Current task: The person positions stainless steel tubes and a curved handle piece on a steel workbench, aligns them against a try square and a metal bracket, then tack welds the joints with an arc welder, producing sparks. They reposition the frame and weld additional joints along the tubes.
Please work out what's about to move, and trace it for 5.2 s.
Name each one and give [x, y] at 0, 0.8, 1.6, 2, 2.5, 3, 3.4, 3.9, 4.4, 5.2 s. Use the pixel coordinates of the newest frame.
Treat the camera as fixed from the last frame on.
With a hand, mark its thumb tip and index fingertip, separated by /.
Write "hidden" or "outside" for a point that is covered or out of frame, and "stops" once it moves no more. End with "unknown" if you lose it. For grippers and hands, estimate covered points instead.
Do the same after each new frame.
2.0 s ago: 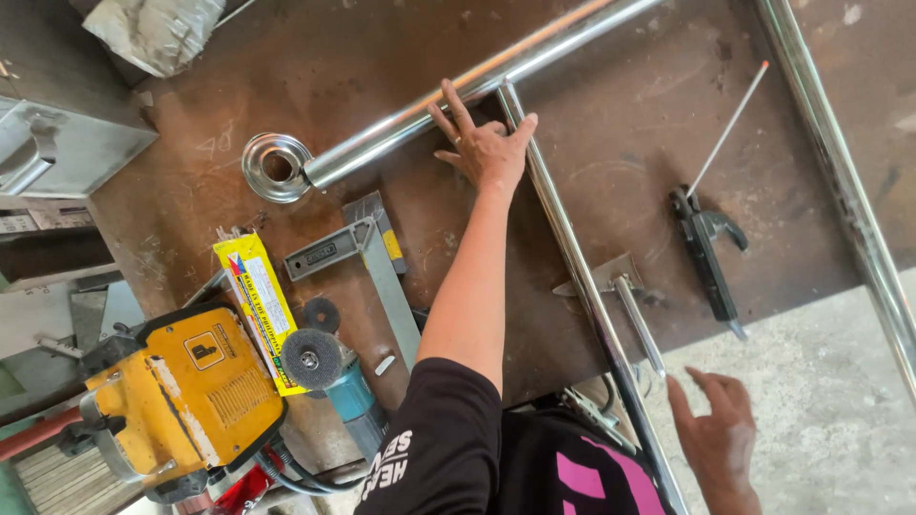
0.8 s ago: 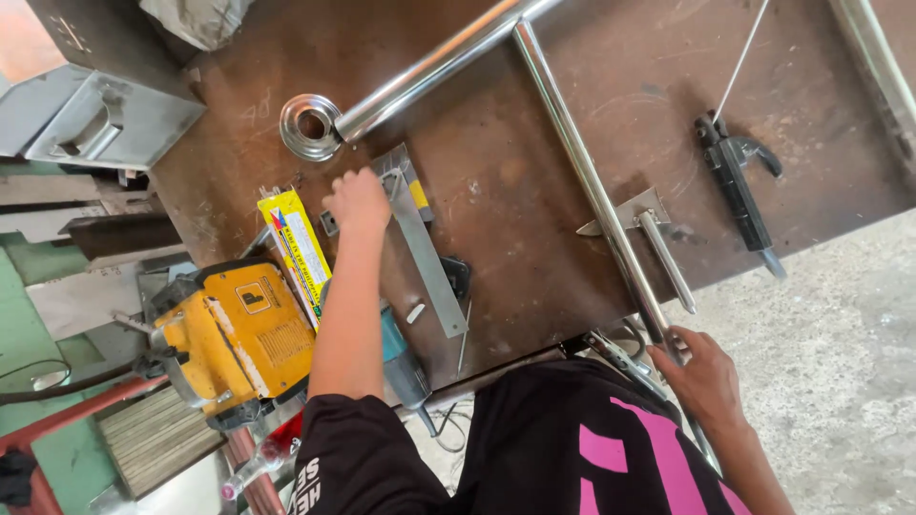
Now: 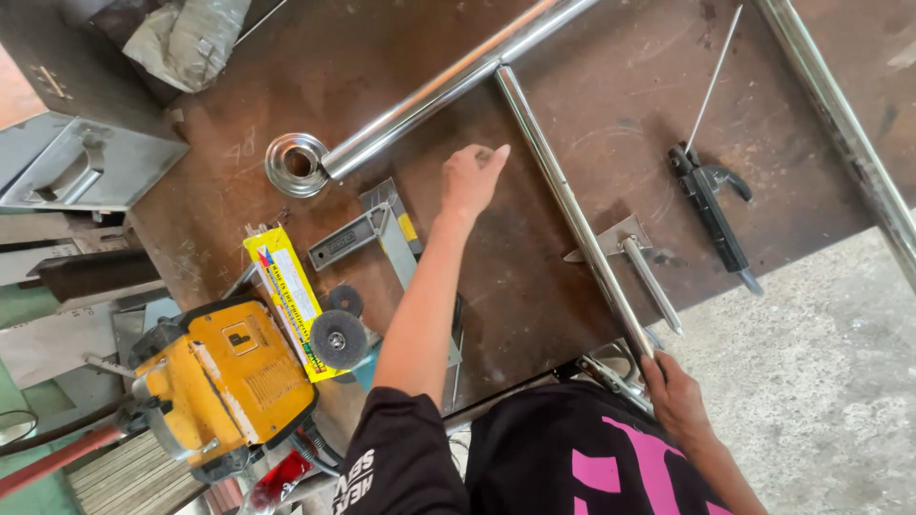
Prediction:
thin stainless steel tube: [604, 275] [603, 265] [606, 262] [599, 260] [593, 259] [591, 258] [592, 250] [591, 248] [589, 241] [576, 217]
left hand: [504, 151]/[489, 157] [457, 106]/[452, 112] [536, 93]/[503, 116] [533, 90]/[506, 115] [529, 91]/[507, 116] [528, 89]/[505, 108] [532, 93]/[510, 114] stops
right hand: [647, 361]/[640, 369] [677, 364]/[647, 400] [652, 349]/[655, 371] [640, 351]/[644, 373] [666, 321]/[671, 330] [617, 360]/[646, 349] [627, 354]/[645, 342] [627, 354]/[643, 343] [631, 353]/[647, 341] [702, 232]/[717, 218]

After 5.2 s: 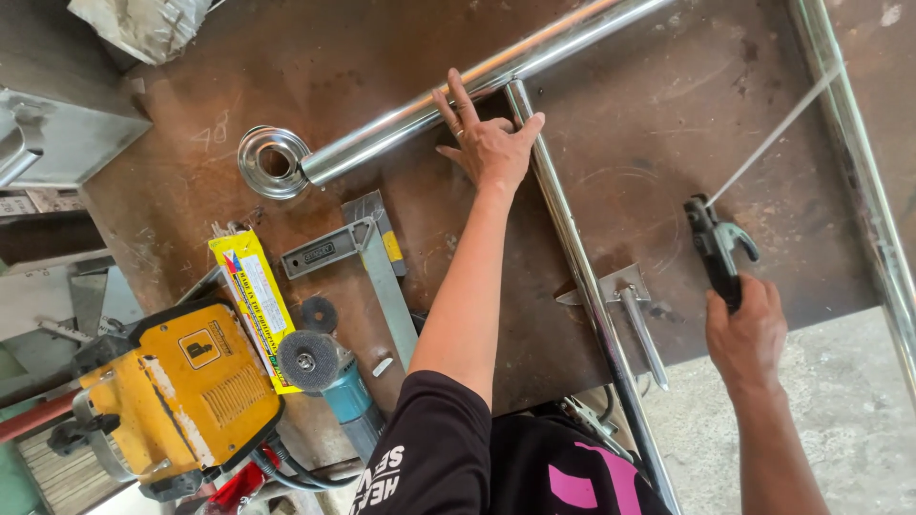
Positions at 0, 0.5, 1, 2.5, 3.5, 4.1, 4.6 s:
black electrode holder with welding rod: [714, 255] [670, 232] [632, 209] [623, 202] [644, 203] [713, 239] [725, 266]
left hand: [543, 117]/[523, 141] [541, 116]/[521, 138] [539, 116]/[518, 138] [534, 109]/[517, 135] [537, 109]/[516, 136] [538, 107]/[516, 130] [405, 169]/[401, 155]
right hand: [717, 294]/[736, 281] [665, 274]/[667, 246] [630, 249]/[635, 221] [622, 241]/[626, 215] [640, 246]/[647, 221] [704, 265]/[728, 249] [751, 350]/[772, 340]

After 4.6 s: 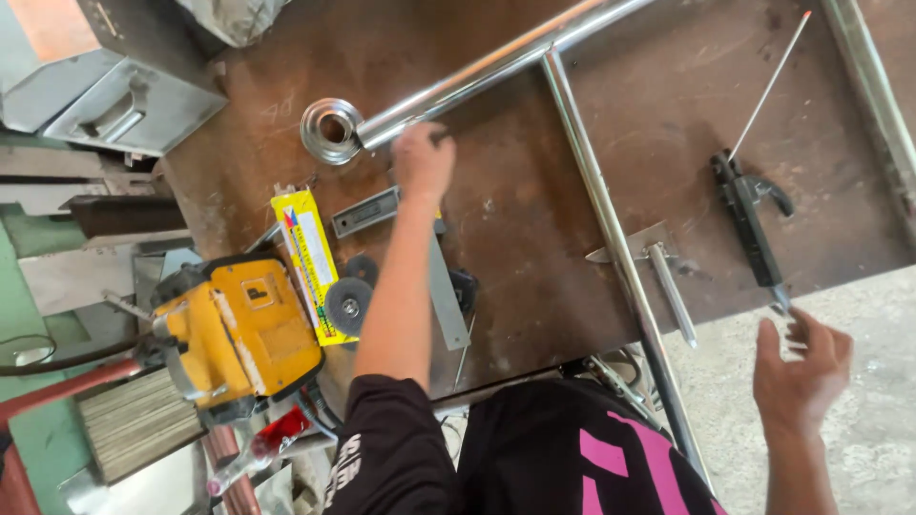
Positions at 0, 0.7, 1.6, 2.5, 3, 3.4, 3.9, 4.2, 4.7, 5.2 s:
metal try square: [410, 210] [416, 214] [588, 212] [535, 129] [533, 124] [534, 125] stops
left hand: [443, 144]/[441, 132] [370, 226]/[362, 201] [521, 190]/[527, 204] [472, 132]/[479, 135] [471, 130]/[477, 133] [470, 130]/[476, 136] [473, 130]/[479, 135] stops
right hand: [770, 323]/[791, 312] [641, 364]/[647, 348] [594, 342]/[590, 335] [743, 440]/[742, 447] [712, 431]/[715, 433] [640, 409]/[663, 385] [649, 409]/[661, 413] [656, 408]/[661, 407] [663, 411]/[668, 412] [660, 411]/[669, 416]

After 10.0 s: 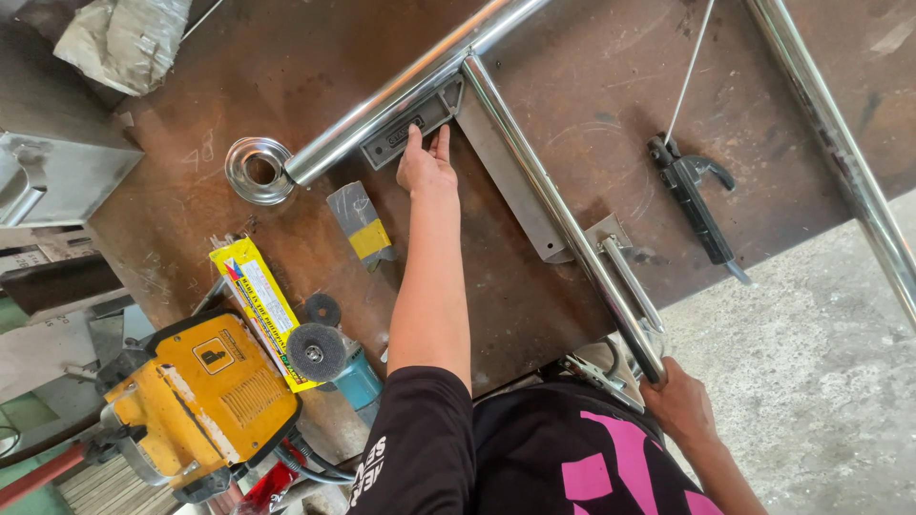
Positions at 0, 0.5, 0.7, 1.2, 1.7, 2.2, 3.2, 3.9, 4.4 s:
thin stainless steel tube: [594, 269] [594, 269] [594, 269] [599, 270] [599, 262] [603, 265] [604, 244] [621, 235] [624, 233]
black electrode holder with welding rod: [688, 197] [688, 197] [688, 197] [688, 197] [688, 197] [688, 197] [626, 181] [529, 192] [528, 191]
left hand: [408, 130]/[417, 133] [406, 129]/[415, 133] [407, 130]/[417, 134] [405, 136]/[414, 140] [640, 283]/[610, 295] [675, 330]/[647, 316] [678, 314]/[650, 311] [658, 284]/[686, 293] [657, 282]/[675, 289]
right hand: [645, 377]/[652, 387] [646, 378]/[654, 387] [647, 378]/[655, 387] [651, 376]/[656, 386] [652, 375]/[661, 384] [634, 389]/[662, 384] [630, 217]/[636, 172] [540, 221]/[549, 181] [537, 222]/[547, 182]

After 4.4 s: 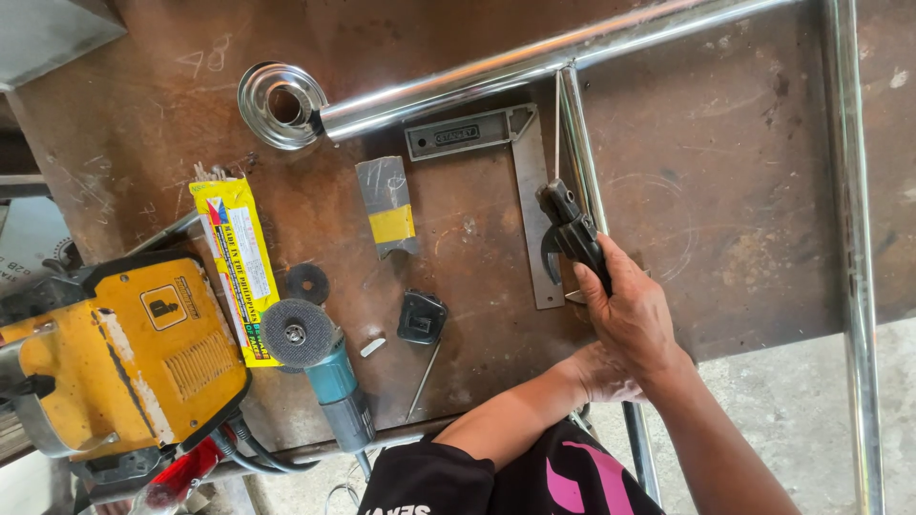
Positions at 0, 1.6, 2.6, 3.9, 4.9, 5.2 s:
thin stainless steel tube: [610, 286] [607, 283] [603, 288] [598, 288] [605, 322] [621, 329]
black electrode holder with welding rod: [578, 239] [575, 235] [570, 238] [600, 240] [731, 293] [731, 293]
left hand: [627, 340]/[645, 352] [630, 349]/[651, 359] [625, 334]/[650, 351] [643, 378]/[651, 370] [653, 385]/[629, 371] [648, 300]/[617, 301]
right hand: [577, 272]/[595, 235] [573, 269]/[593, 231] [571, 272]/[587, 237] [595, 274]/[617, 237] [692, 359]/[710, 346] [660, 419]/[667, 412]

